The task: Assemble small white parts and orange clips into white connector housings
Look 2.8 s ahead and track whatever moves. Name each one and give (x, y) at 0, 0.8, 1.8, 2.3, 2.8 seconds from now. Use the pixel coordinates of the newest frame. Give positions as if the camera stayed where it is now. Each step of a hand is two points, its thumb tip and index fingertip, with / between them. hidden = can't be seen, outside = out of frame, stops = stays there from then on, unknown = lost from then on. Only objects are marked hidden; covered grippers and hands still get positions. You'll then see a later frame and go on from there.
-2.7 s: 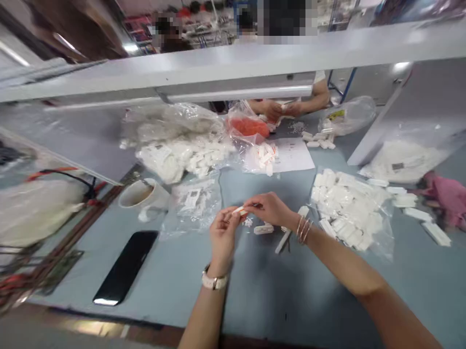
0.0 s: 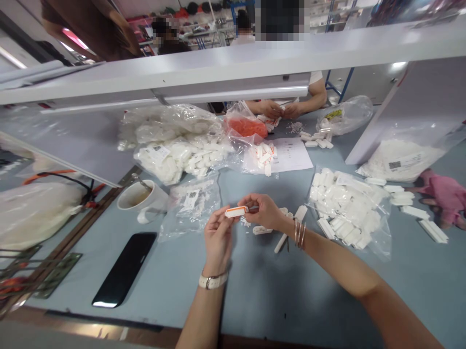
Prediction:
white connector housing: (235, 211) (243, 217) (253, 178) hidden hidden
left hand: (233, 215)/(228, 209) (241, 218)/(239, 207) (245, 215)/(240, 208) (244, 215)/(241, 211) (247, 217)/(246, 216)
right hand: (244, 217)/(239, 208) (241, 216)/(243, 209) (255, 180)/(257, 178) unknown

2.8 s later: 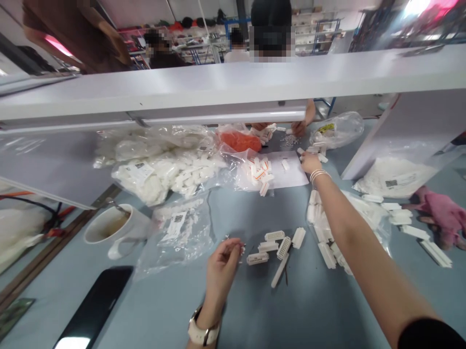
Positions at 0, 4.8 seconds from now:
right hand: (299, 163)/(301, 157) (239, 197)/(236, 198)

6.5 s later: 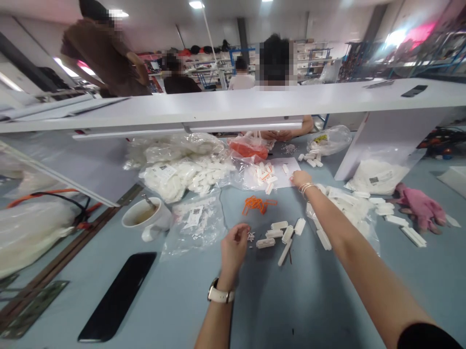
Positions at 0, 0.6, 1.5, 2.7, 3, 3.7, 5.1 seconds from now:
white connector housing: (293, 177) (249, 216) (250, 223) (249, 224) (251, 224) (252, 225) (250, 230)
left hand: (247, 229)/(249, 228) (251, 228)/(250, 218) (247, 227)/(246, 223) (241, 227)/(240, 223) (244, 229)/(243, 225) (248, 231)/(244, 223) (244, 230)/(244, 222)
right hand: (292, 178)/(293, 178) (253, 212)/(254, 217) (254, 217)/(251, 220) (256, 228)/(251, 220) (257, 227)/(253, 223) (257, 218)/(255, 223) (253, 234)/(254, 229)

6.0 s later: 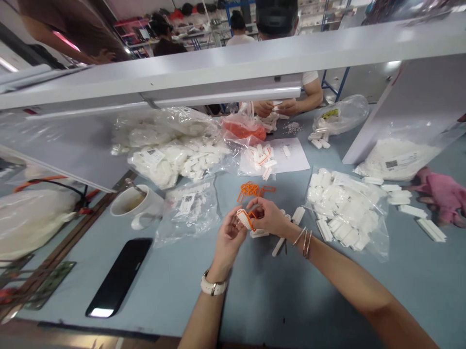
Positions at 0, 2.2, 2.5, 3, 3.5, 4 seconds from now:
white connector housing: hidden (303, 141) (244, 194) (241, 212) (249, 216) (245, 218)
left hand: (249, 226)/(242, 208) (250, 221)/(249, 219) (243, 217)/(243, 212) (240, 217)/(236, 208) (250, 221)/(247, 211) (250, 221)/(247, 210)
right hand: (248, 224)/(248, 211) (295, 144)/(296, 141) (251, 194)/(249, 185) (251, 205)/(254, 202) (259, 208)/(248, 203) (251, 212)/(243, 206)

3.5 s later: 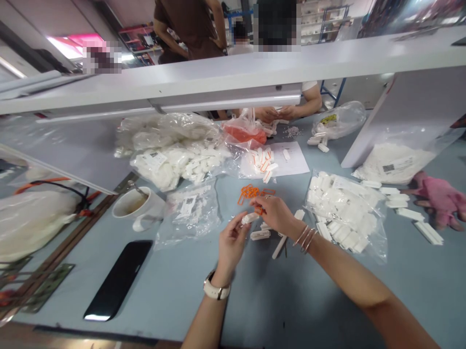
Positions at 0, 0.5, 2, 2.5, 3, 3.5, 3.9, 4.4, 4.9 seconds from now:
white connector housing: (249, 218) (246, 220) (240, 216) (240, 219) (238, 221) (236, 223) (238, 222) (238, 226) (242, 218)
left hand: (250, 224)/(247, 214) (251, 223)/(248, 213) (241, 222)/(236, 213) (235, 220)/(234, 216) (229, 220)/(229, 222) (227, 219)/(227, 220) (228, 220)/(228, 220) (232, 221)/(229, 217) (240, 224)/(236, 214)
right hand: (260, 210)/(249, 206) (251, 214)/(243, 208) (247, 216)/(246, 216) (247, 220)/(243, 220) (248, 218)/(242, 220) (242, 225)/(241, 222) (242, 230)/(240, 220) (243, 227)/(241, 225) (248, 212)/(249, 215)

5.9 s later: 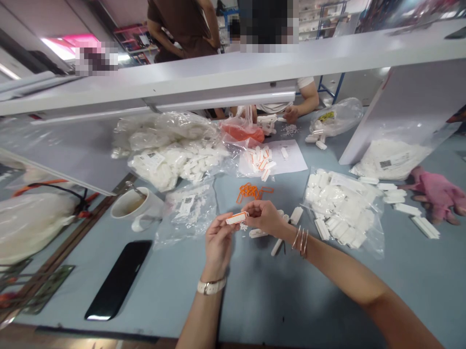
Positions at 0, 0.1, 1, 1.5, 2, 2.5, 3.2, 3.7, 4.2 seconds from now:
white connector housing: (236, 219) (237, 219) (241, 222) (242, 224) (241, 218) (241, 219) (264, 160) hidden hidden
left hand: (234, 224)/(231, 216) (234, 224)/(232, 216) (241, 225)/(240, 219) (239, 224)/(238, 219) (245, 225)/(236, 209) (244, 222)/(236, 211) (245, 220)/(243, 216) stops
right hand: (242, 222)/(243, 215) (243, 223)/(244, 215) (242, 222)/(245, 223) (244, 231)/(243, 215) (247, 227)/(246, 212) (247, 225)/(248, 212) (268, 160)/(265, 153) unknown

